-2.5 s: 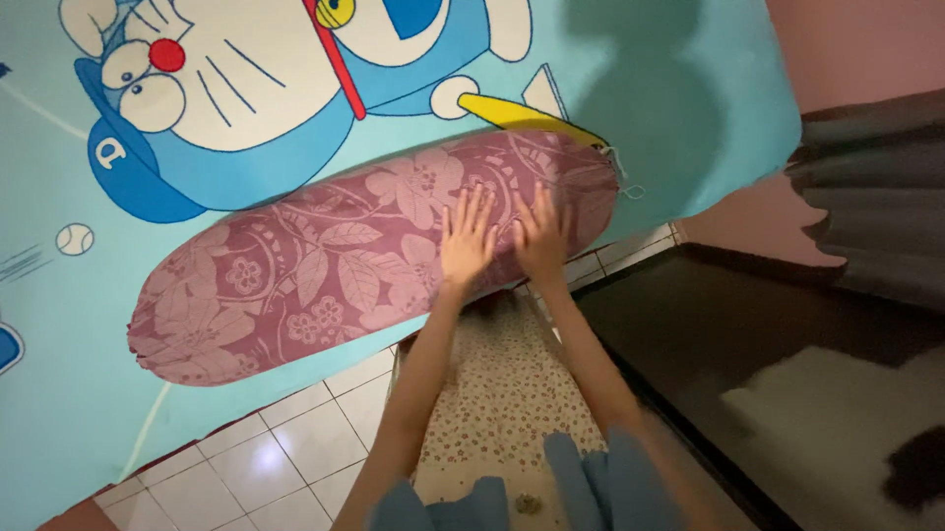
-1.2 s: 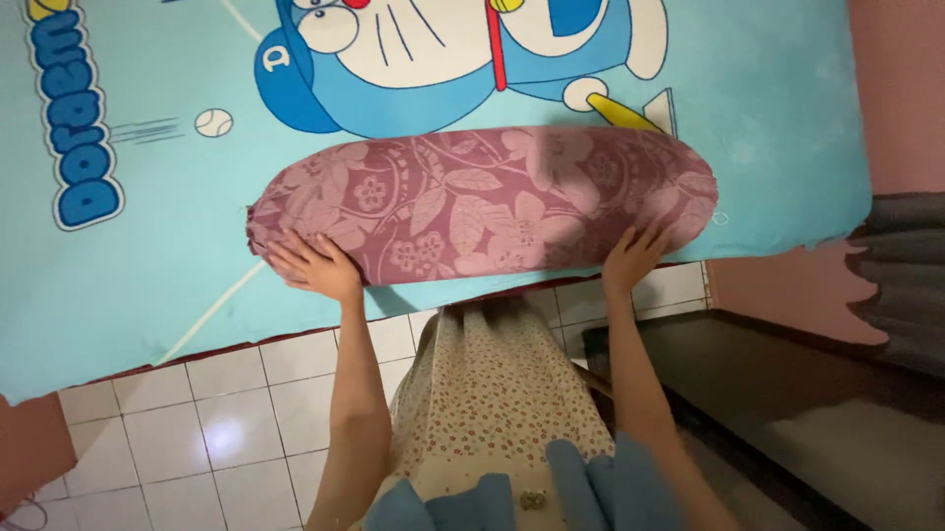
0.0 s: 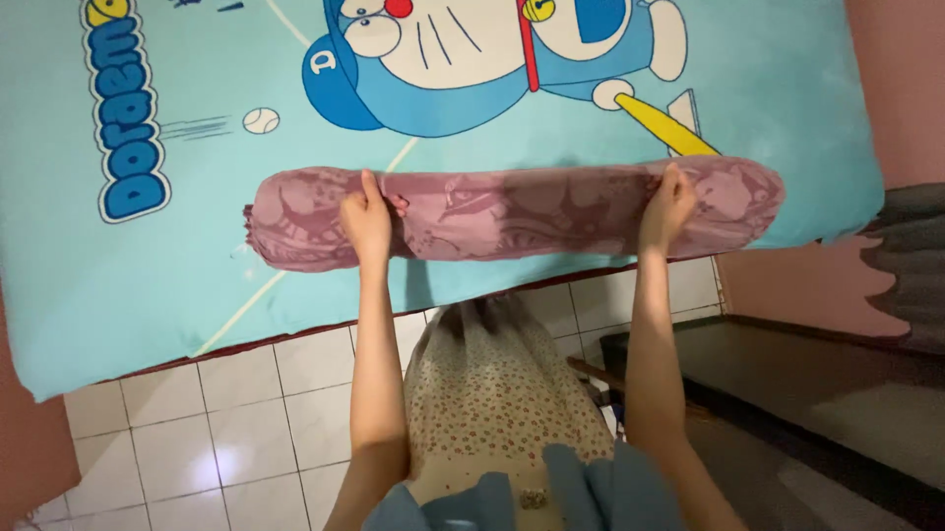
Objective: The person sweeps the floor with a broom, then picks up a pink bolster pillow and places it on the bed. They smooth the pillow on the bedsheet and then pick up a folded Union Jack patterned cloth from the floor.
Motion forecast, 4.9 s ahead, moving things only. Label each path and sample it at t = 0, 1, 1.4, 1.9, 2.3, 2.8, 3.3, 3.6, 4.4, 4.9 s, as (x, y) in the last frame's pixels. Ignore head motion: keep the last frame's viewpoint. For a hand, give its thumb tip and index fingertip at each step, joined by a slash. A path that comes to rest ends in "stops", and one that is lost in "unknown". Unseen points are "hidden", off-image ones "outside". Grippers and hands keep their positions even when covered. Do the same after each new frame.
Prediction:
pink floral bolster pillow: (514, 212) (500, 163) (506, 164) (511, 167) (509, 159) (508, 170) (497, 166) stops
left hand: (366, 168)/(399, 204) (413, 172)/(385, 151) (325, 187)/(303, 183) (295, 171)/(289, 196) (318, 131)/(310, 156) (293, 164)/(268, 156) (353, 157)/(345, 136) (347, 158)/(339, 138) (296, 158)/(295, 163) (333, 179)/(322, 167)
right hand: (672, 166)/(654, 185) (554, 175)/(565, 148) (550, 173)/(566, 144) (449, 216)/(450, 244) (474, 224)/(476, 232) (487, 201)/(486, 206) (361, 153)/(356, 132) (400, 146)/(409, 140) (451, 133)/(462, 120) (414, 188)/(420, 169)

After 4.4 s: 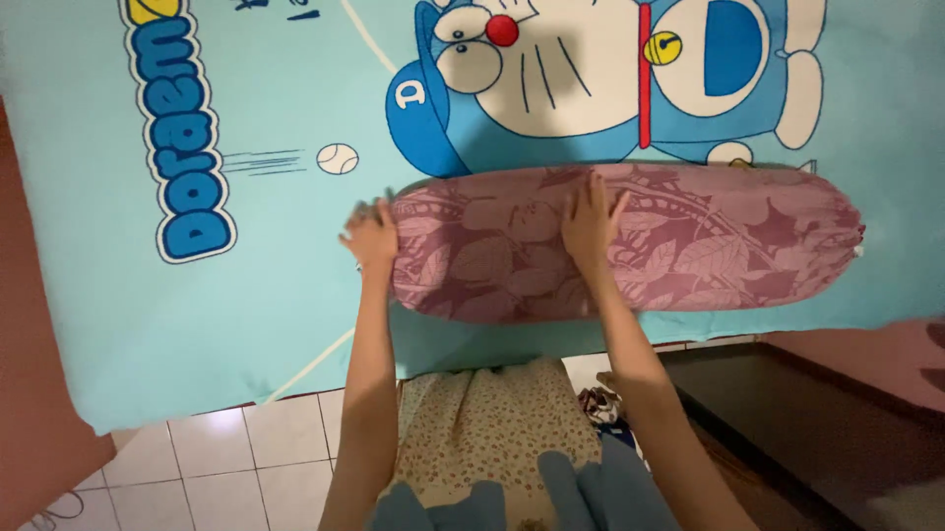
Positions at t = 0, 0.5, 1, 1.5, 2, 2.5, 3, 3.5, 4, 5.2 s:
left hand: (387, 200)/(379, 199) (433, 235)/(420, 219) (505, 255)/(499, 231) (572, 210)/(565, 173) (575, 195)/(559, 177) (618, 248)/(611, 219) (612, 245)/(604, 215) (611, 244)/(605, 213) (611, 245)/(603, 214) (729, 229)/(726, 199)
right hand: (568, 196)/(579, 179) (521, 253)/(528, 231) (544, 264)/(545, 238) (641, 220)/(662, 198) (624, 195)/(630, 179) (633, 234)/(634, 205) (686, 246)/(702, 216) (691, 244)/(707, 214) (759, 239)/(782, 214) (851, 220)/(869, 200)

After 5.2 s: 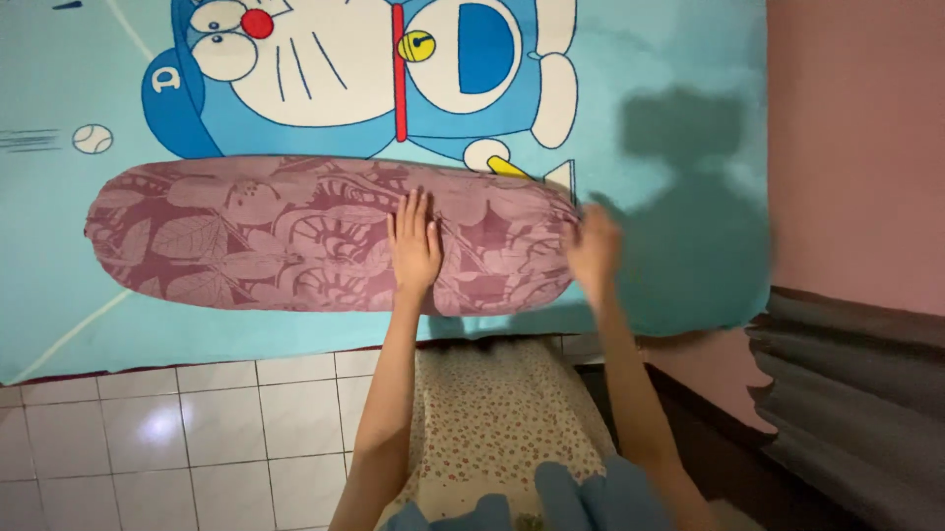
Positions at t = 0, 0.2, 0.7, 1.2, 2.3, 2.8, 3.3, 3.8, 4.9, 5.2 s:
left hand: (433, 225)/(427, 195) (433, 202)/(428, 175) (442, 202)/(439, 178) (452, 212)/(450, 186) (448, 241)/(437, 213) (423, 236)/(409, 211) (453, 202)/(448, 180) (476, 202)/(472, 188) (470, 237)/(462, 210) (430, 226)/(418, 197)
right hand: (564, 222)/(582, 204) (462, 202)/(466, 177) (575, 209)/(584, 209) (491, 217)/(497, 194) (554, 238)/(570, 213) (568, 246)/(580, 223) (495, 208)/(497, 185) (478, 210)/(478, 189) (550, 248)/(559, 223) (559, 233)/(574, 213)

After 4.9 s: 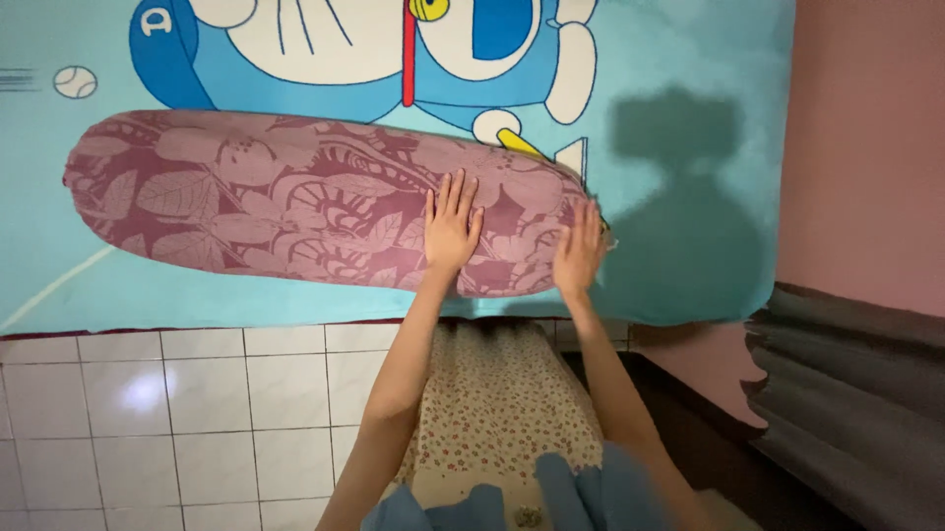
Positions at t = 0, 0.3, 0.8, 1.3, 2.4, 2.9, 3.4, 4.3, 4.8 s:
pink floral bolster pillow: (334, 205) (334, 205) (334, 205) (334, 205) (334, 205) (334, 205) (334, 205) (372, 204) (315, 228)
left hand: (483, 209)/(477, 179) (442, 194)/(431, 161) (390, 165)/(378, 147) (367, 212)/(362, 180) (238, 160)/(233, 152) (252, 207)/(244, 175) (188, 234)/(134, 229) (242, 255)/(257, 261) (113, 185)/(142, 207)
right hand: (567, 226)/(578, 200) (578, 210)/(595, 191) (395, 177)/(392, 148) (377, 220)/(381, 187) (304, 183)/(304, 156) (279, 212)/(273, 178) (399, 255)/(408, 227) (485, 270)/(479, 277) (488, 234)/(497, 239)

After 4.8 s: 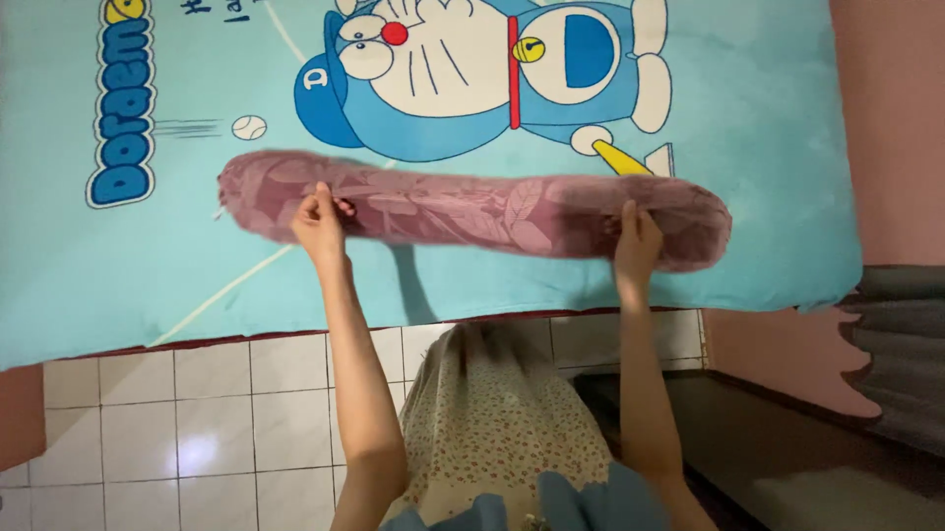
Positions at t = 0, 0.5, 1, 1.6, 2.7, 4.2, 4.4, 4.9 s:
pink floral bolster pillow: (474, 211) (466, 186) (464, 172) stops
left hand: (323, 182)/(339, 201) (404, 160)/(393, 147) (431, 207)/(417, 180) (503, 157)/(495, 127) (587, 170)/(590, 141) (324, 145)/(305, 125) (287, 161)/(264, 156) (271, 167)/(279, 194)
right hand: (629, 201)/(624, 214) (555, 177)/(563, 158) (520, 216)/(534, 184) (541, 156)/(546, 133) (614, 167)/(621, 142) (418, 203)/(442, 166) (423, 198)/(441, 184) (422, 221)/(436, 241)

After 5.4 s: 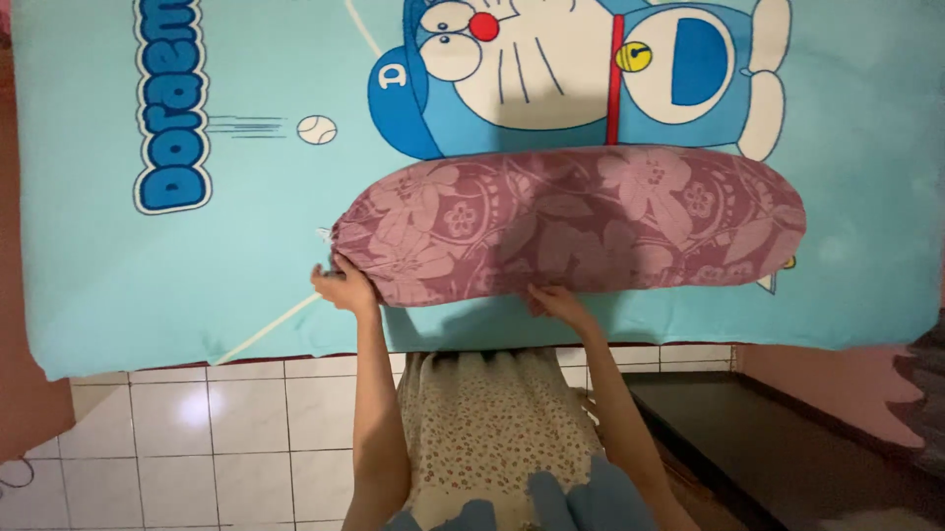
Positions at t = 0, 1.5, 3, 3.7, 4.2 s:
pink floral bolster pillow: (569, 223) (575, 242) (572, 249) stops
left hand: (340, 252)/(320, 260) (654, 249)/(648, 216) (525, 227)/(519, 197) (393, 234)/(368, 216) (372, 258)/(345, 244)
right hand: (519, 282)/(529, 290) (833, 265)/(827, 267) (657, 249)/(669, 223) (626, 267)/(657, 250) (558, 317)/(576, 292)

